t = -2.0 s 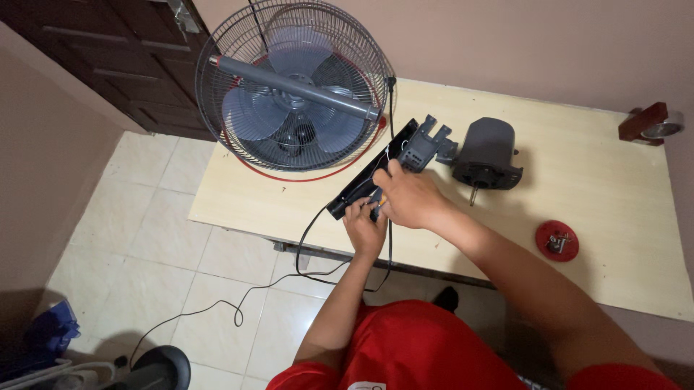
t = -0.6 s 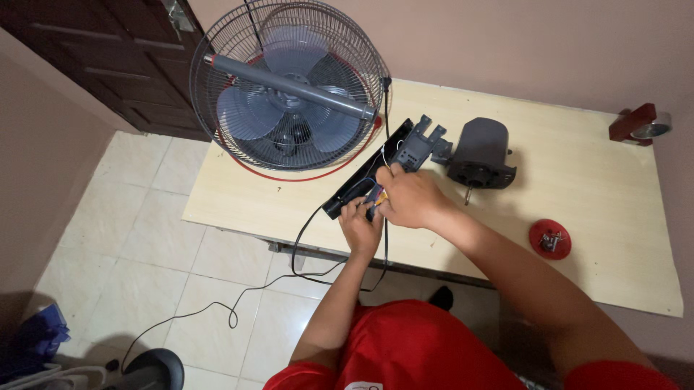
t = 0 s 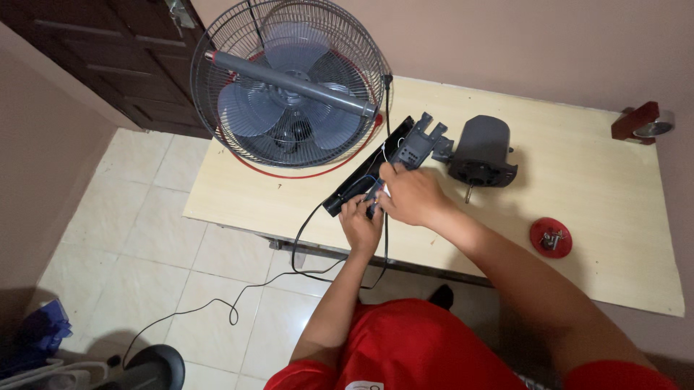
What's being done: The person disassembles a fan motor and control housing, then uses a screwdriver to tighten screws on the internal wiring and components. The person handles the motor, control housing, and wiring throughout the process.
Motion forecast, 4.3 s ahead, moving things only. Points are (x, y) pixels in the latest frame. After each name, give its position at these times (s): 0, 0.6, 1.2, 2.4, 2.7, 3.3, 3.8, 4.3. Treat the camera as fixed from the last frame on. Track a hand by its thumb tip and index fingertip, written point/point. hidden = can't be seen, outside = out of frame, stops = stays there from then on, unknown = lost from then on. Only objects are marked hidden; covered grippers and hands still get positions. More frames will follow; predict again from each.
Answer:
right hand: (382, 193)/(391, 178) (384, 182)/(400, 174) (385, 191)/(397, 181) (399, 190)/(397, 183) (391, 190)/(395, 182) (400, 193)/(400, 186) (393, 200)/(402, 193) (395, 206)/(399, 200)

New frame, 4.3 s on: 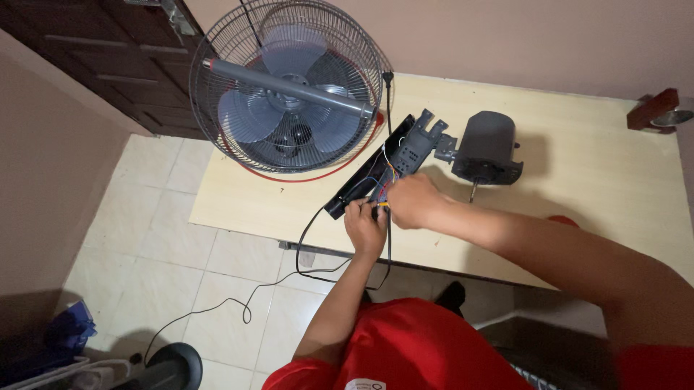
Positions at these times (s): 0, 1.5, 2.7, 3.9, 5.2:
yellow screwdriver: (387, 205) (421, 211) (453, 228) (451, 228) (451, 216)
small screw: (282, 191) (282, 191) (289, 184) (294, 183) (413, 179)
left hand: (381, 210)/(374, 205) (384, 204)/(374, 203) (298, 185)/(285, 180) (289, 186)/(288, 192) (402, 185)/(401, 179)
right hand: (396, 207)/(401, 201) (431, 218)/(434, 212) (462, 239)/(457, 245) (460, 239)/(456, 246) (467, 230)/(462, 225)

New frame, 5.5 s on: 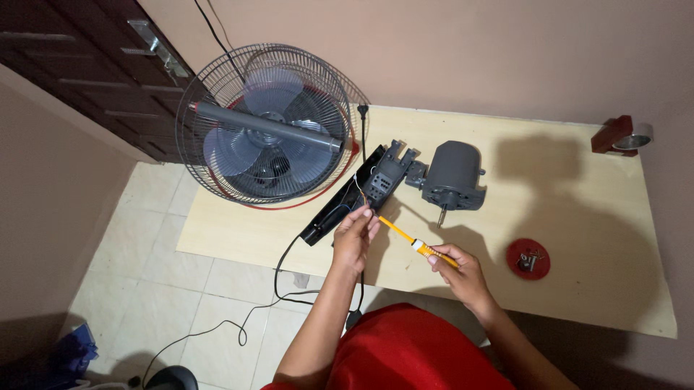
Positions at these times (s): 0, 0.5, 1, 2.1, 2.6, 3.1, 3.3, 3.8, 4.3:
yellow screwdriver: (419, 246) (424, 246) (421, 246) (406, 238) (396, 215) (377, 206) (376, 205) (372, 206) (368, 204)
small screw: (375, 214) (379, 215) (377, 215) (365, 219) (361, 211) (348, 212) stops
left hand: (367, 214)/(368, 207) (371, 213)/(372, 206) (371, 214)/(371, 206) (345, 236)/(333, 224) (354, 234)/(340, 223) (343, 236)/(336, 229) stops
right hand: (433, 259)/(428, 253) (435, 261)/(436, 250) (434, 259)/(432, 252) (416, 250)/(420, 238) (404, 224)/(408, 212) (382, 211)/(385, 203) (380, 210)/(382, 201) (376, 213)/(379, 200) (368, 211)/(366, 193)

